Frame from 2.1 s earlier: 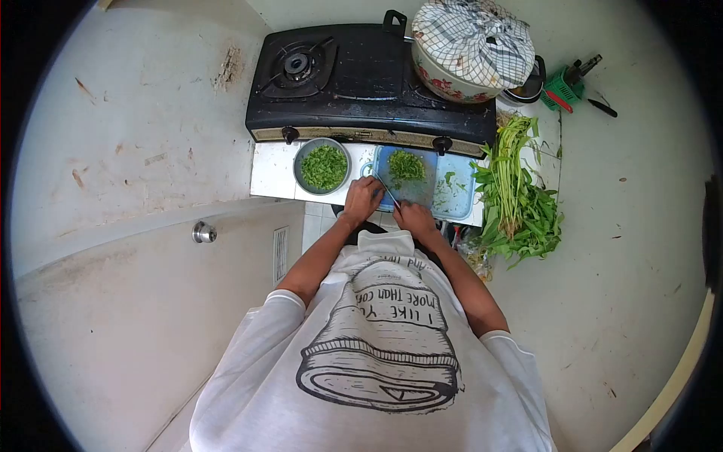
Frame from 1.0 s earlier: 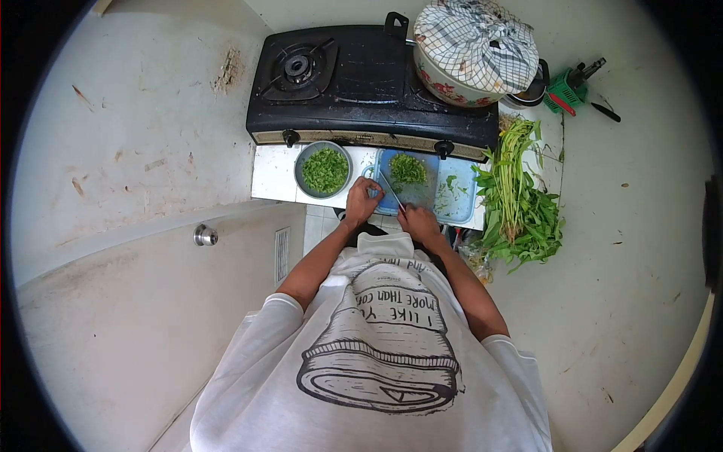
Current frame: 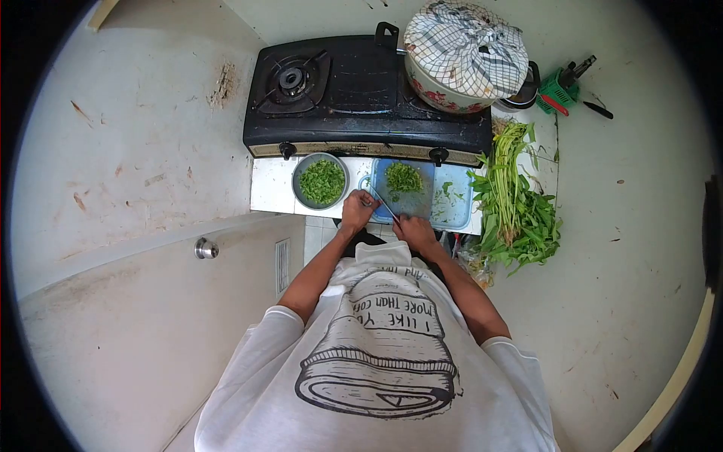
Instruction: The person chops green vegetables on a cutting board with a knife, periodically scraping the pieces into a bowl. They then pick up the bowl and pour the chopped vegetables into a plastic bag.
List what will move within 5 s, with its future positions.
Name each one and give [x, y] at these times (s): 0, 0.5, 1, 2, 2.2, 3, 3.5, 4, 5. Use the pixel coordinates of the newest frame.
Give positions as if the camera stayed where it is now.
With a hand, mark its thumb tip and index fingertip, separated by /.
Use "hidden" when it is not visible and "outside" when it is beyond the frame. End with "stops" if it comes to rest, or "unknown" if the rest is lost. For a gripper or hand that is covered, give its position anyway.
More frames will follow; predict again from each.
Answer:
red-handled kitchen knife: [386, 206] [388, 204] [384, 204] [389, 207] [389, 210] [388, 210] [389, 205] [400, 196] [434, 207]
left hand: [380, 202]/[371, 203] [380, 202]/[368, 206] [380, 202]/[370, 206] [379, 202]/[368, 207] [378, 203]/[369, 206] [379, 203]/[368, 207] [377, 203]/[368, 208] [381, 199]/[379, 182] [409, 185]/[416, 173]
right hand: [395, 225]/[405, 224] [396, 222]/[406, 222] [392, 221]/[403, 222] [395, 225]/[406, 224] [396, 227]/[406, 227] [394, 226]/[405, 225] [396, 223]/[406, 222] [405, 213]/[416, 216] [435, 224]/[438, 229]

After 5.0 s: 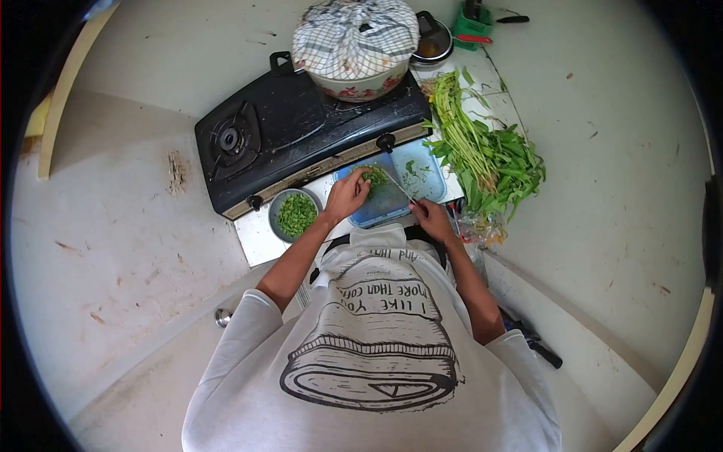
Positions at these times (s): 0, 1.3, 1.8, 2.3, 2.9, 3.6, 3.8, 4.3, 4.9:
red-handled kitchen knife: [403, 191] [455, 226] [451, 228] [450, 231] [452, 227] [430, 162] [421, 151] [396, 140] [400, 138]
small handful of loose green leaves: [411, 167] [423, 169] [416, 172] [418, 181] [414, 177] [410, 182] [399, 180] [380, 178] [380, 175]
left hand: [368, 182]/[369, 169] [420, 172]/[424, 171] [412, 173]/[416, 171] [417, 195]/[419, 192] [414, 180]/[414, 176] [405, 184]/[406, 177] [390, 180]/[389, 173] [372, 180]/[375, 174] [372, 180]/[373, 173]
right hand: [411, 206]/[417, 210] [452, 235]/[449, 242] [447, 235]/[447, 242] [447, 235]/[447, 241] [449, 231]/[446, 239] [411, 185]/[418, 182] [403, 181]/[411, 176] [384, 176]/[395, 172] [386, 173]/[396, 169]

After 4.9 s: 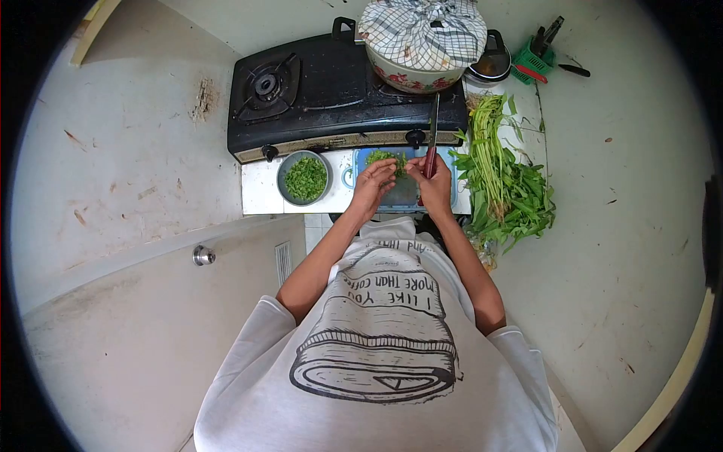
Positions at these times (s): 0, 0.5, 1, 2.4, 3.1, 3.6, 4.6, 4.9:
red-handled kitchen knife: [433, 138] [425, 137] [425, 138] [470, 200] [409, 202] [422, 202] [457, 218] [445, 203]
small handful of loose green leaves: [401, 166] [403, 166] [402, 167] [408, 190] [375, 192] [375, 192] [412, 182] [376, 191]
left hand: [392, 168]/[395, 161] [396, 168]/[398, 163] [397, 170]/[398, 166] [406, 192]/[407, 188] [375, 195]/[375, 191] [373, 197]/[371, 184] [410, 181]/[415, 179] [375, 188]/[376, 184]
right hand: [408, 165]/[418, 165] [405, 166]/[413, 164] [406, 168]/[414, 166] [454, 220]/[459, 221] [411, 220]/[419, 222] [421, 221]/[428, 223] [450, 225]/[454, 228] [439, 214]/[444, 219]

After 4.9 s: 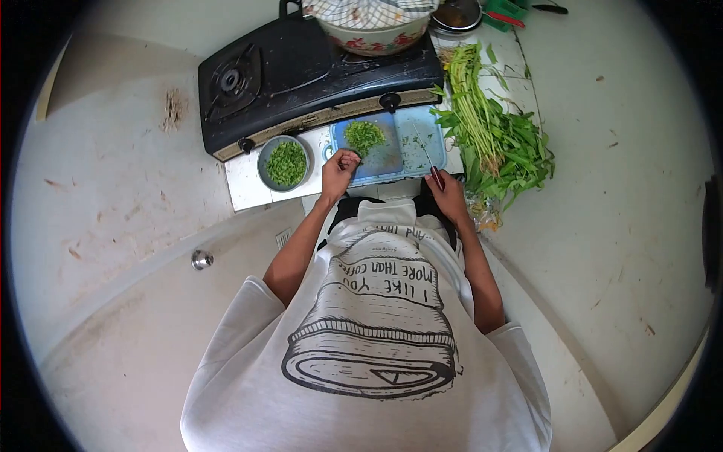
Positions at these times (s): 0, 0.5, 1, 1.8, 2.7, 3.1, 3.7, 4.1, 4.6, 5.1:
red-handled kitchen knife: [432, 165] [421, 164] [399, 171] [370, 166] [366, 166] stops
right hand: [427, 176]/[434, 181] [419, 175]/[428, 178] [409, 188]/[417, 185] [386, 180]/[395, 177] stops

